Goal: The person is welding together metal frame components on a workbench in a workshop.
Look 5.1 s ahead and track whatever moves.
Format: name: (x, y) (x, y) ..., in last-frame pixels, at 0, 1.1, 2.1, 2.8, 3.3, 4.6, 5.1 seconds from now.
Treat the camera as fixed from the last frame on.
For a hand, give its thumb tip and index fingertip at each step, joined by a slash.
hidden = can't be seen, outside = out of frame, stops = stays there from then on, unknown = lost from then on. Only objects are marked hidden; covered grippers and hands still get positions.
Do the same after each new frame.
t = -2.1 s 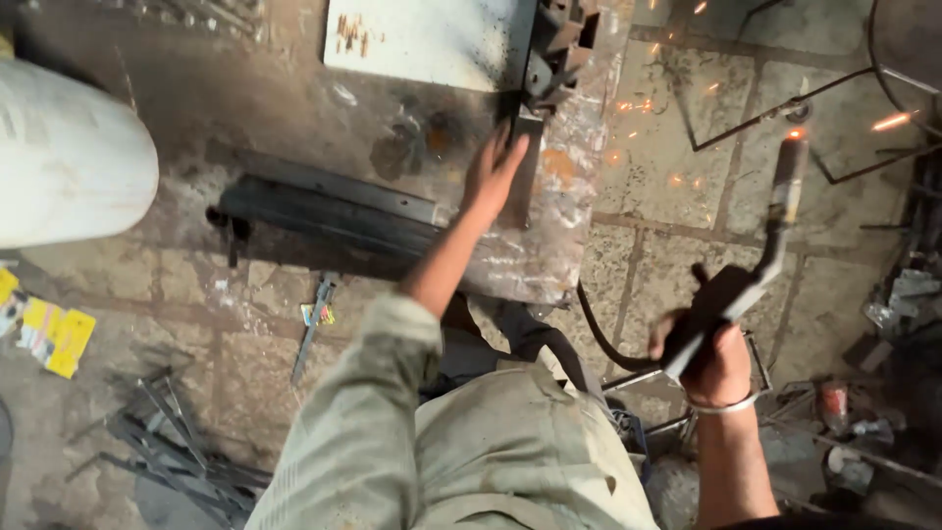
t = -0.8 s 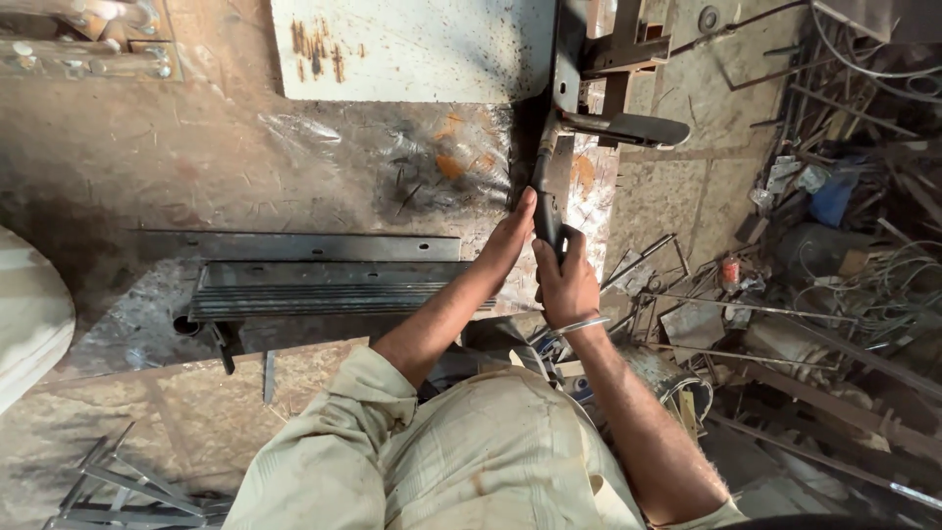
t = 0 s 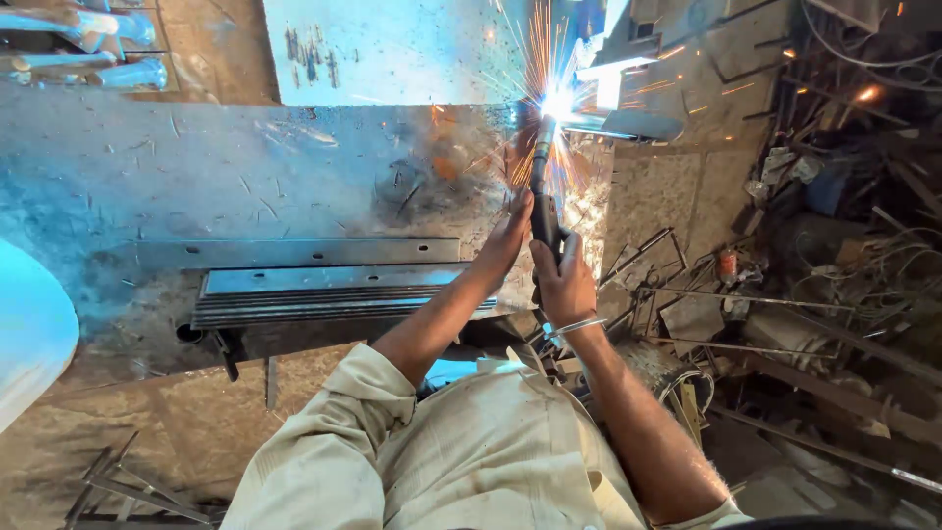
MIG welding torch: (545, 213) (559, 223) (567, 220) (566, 229) (568, 229) (572, 224) (575, 223)
left hand: (526, 196)/(532, 215) (544, 211)/(556, 217) (551, 211)/(550, 215) (547, 222)/(542, 202) (543, 226)/(557, 202) (571, 220)/(547, 220) (580, 223)/(559, 215)
right hand: (534, 241)/(556, 232) (559, 254)/(573, 237) (568, 251)/(579, 240) (569, 258)/(576, 242) (572, 259)/(575, 241) (582, 257)/(575, 239) (588, 254)/(577, 239)

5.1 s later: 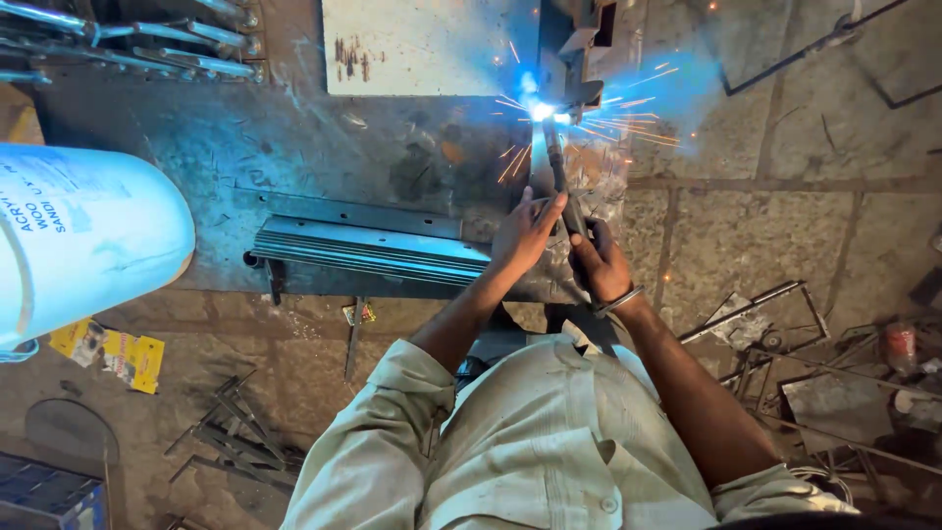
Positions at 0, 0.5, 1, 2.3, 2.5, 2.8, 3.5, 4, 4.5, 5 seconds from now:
MIG welding torch: (568, 206) (574, 205) (580, 206) (608, 182) (620, 177) (622, 161) (638, 147) (635, 146) (637, 135) (647, 111)
left hand: (560, 199)/(558, 200) (568, 200)/(559, 216) (576, 199)/(548, 201) (599, 198)/(553, 194) (624, 197)/(573, 190) (646, 178)/(611, 174) (653, 162)/(627, 165) (654, 157)/(638, 159) (664, 144)/(642, 149) (678, 110)/(644, 121)
right hand: (574, 236)/(575, 225) (582, 235)/(581, 222) (593, 232)/(586, 219) (631, 206)/(624, 192) (646, 199)/(640, 182) (659, 176)/(649, 160) (671, 161)/(655, 154) (671, 158)/(654, 150) (680, 141)/(659, 135) (685, 108)/(672, 110)

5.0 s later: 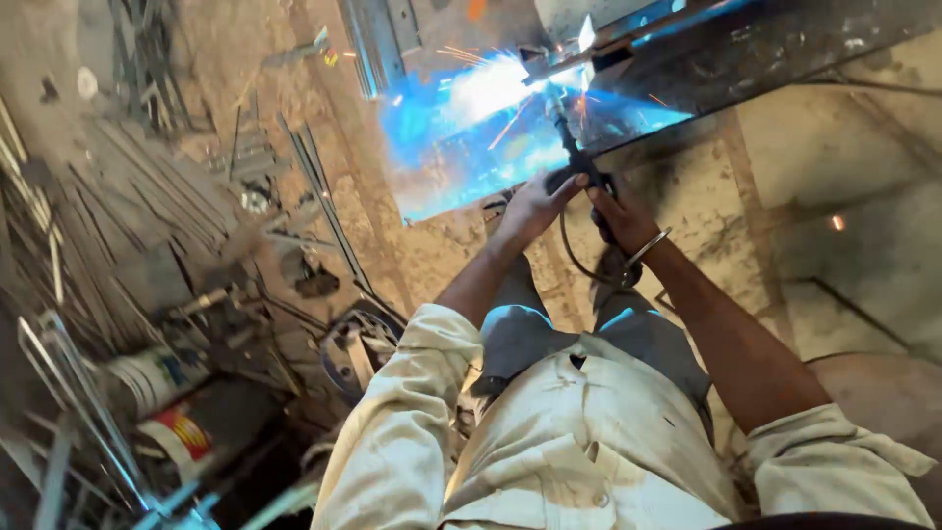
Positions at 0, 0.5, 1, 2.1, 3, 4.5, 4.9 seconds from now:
MIG welding torch: (580, 162) (591, 154) (594, 150) (599, 149) (602, 147) (613, 132) (612, 132)
left hand: (584, 179)/(574, 171) (601, 173)/(591, 164) (605, 170)/(592, 161) (611, 165)/(599, 156) (613, 162)/(599, 154) (563, 238)/(557, 233) (547, 257)/(549, 247)
right hand: (590, 190)/(590, 187) (610, 179)/(606, 173) (618, 175)/(609, 170) (624, 171)/(615, 167) (627, 167)/(615, 164) (623, 152)/(625, 166) (624, 152)/(624, 165)

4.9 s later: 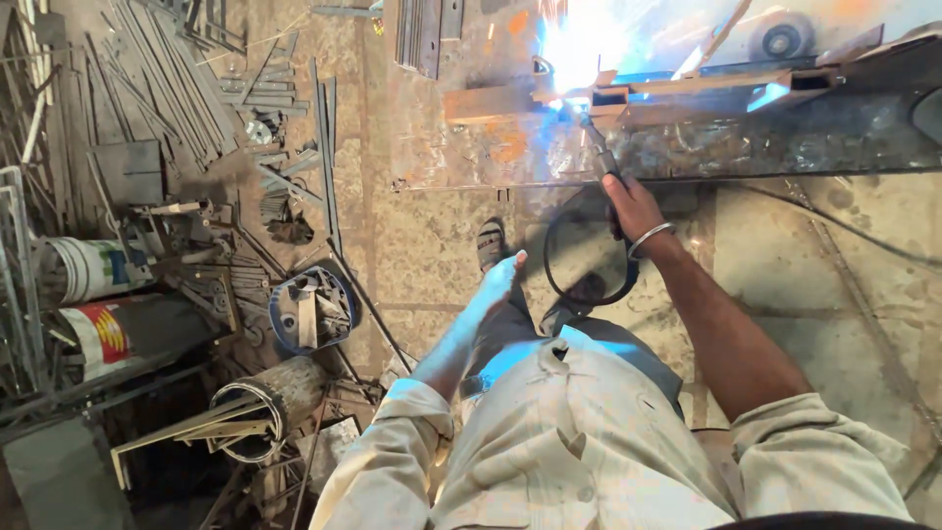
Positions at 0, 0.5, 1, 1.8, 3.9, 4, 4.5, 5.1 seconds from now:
MIG welding torch: (608, 160) (690, 226) outside outside outside stops
left hand: (518, 258)/(523, 252) (524, 217)/(527, 216) (497, 73)/(501, 60) (536, 45)/(515, 54) unknown
right hand: (611, 177)/(608, 191) (701, 231)/(709, 254) outside outside outside outside outside outside

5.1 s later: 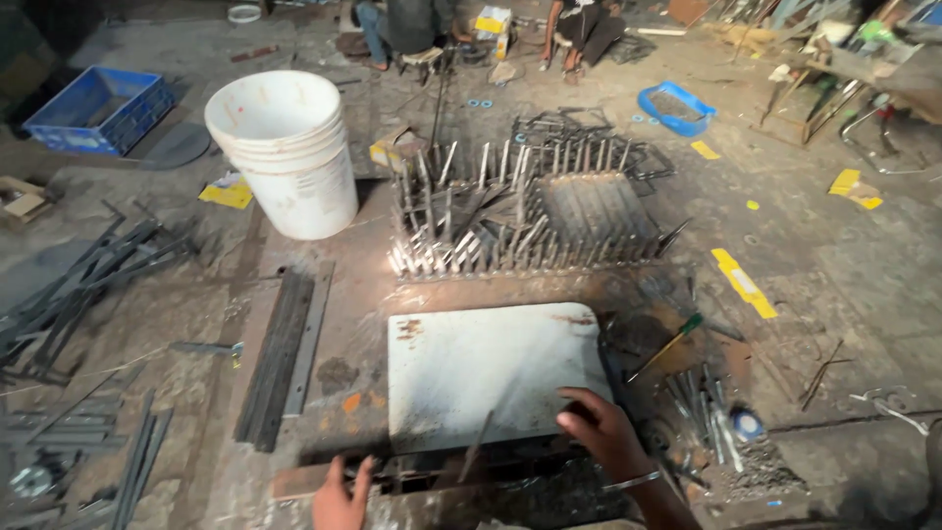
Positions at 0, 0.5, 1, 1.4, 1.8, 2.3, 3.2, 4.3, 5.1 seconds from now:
T-handle clamp screw: (477, 446) (477, 446) (477, 446) (507, 445) (490, 459) hidden hidden (476, 445) (487, 437)
left hand: (367, 467)/(347, 462) (381, 473)/(366, 471) (382, 482)/(363, 473) (382, 472)/(365, 469) (381, 471)/(365, 472) (380, 466)/(365, 467) (361, 455)/(371, 435) (374, 461)/(370, 450) (369, 452)/(347, 449)
right hand: (565, 418)/(560, 398) (402, 486)/(405, 451) (383, 507)/(394, 478) (479, 442)/(518, 417) (495, 459)/(476, 438) (532, 501)/(535, 489) (489, 513)/(478, 524) (480, 477)/(489, 453) (533, 473)/(535, 453)

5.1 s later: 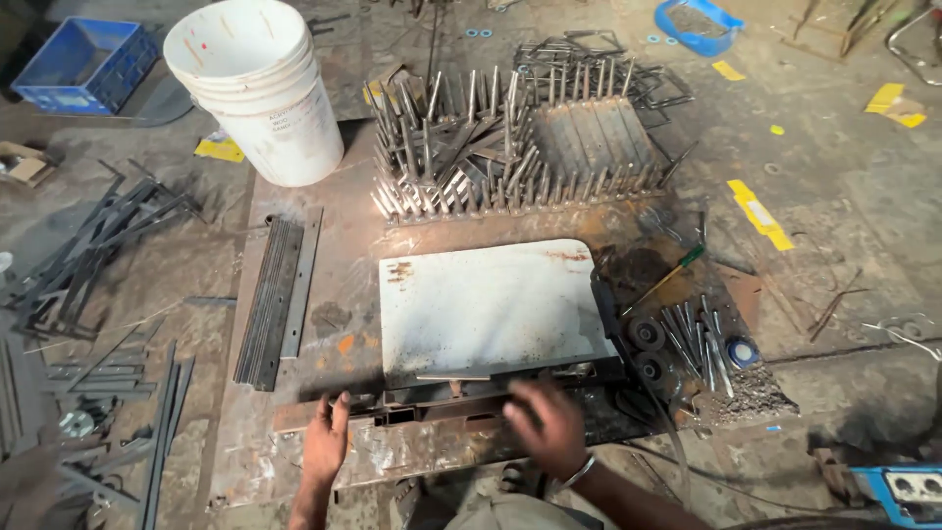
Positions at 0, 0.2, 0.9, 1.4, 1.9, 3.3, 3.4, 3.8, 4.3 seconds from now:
flat steel bar with end pins: (474, 386) (474, 386) (474, 386) (474, 386) (474, 386) (472, 403) (469, 398) (465, 330) (482, 266)
left hand: (344, 396)/(326, 393) (345, 393)/(326, 391) (364, 401)/(353, 387) (366, 404)/(356, 383) (344, 397)/(329, 387) (425, 435)/(420, 438) (432, 431)/(423, 435) (441, 345)/(445, 351) (459, 280)/(459, 282)
right hand: (500, 415)/(503, 395) (443, 367)/(461, 330) (472, 429)/(477, 410) (596, 404)/(612, 395) (621, 357)/(634, 346) (501, 397)/(496, 394) (505, 393)/(497, 390) (487, 337)/(490, 340) (535, 286)/(537, 278)

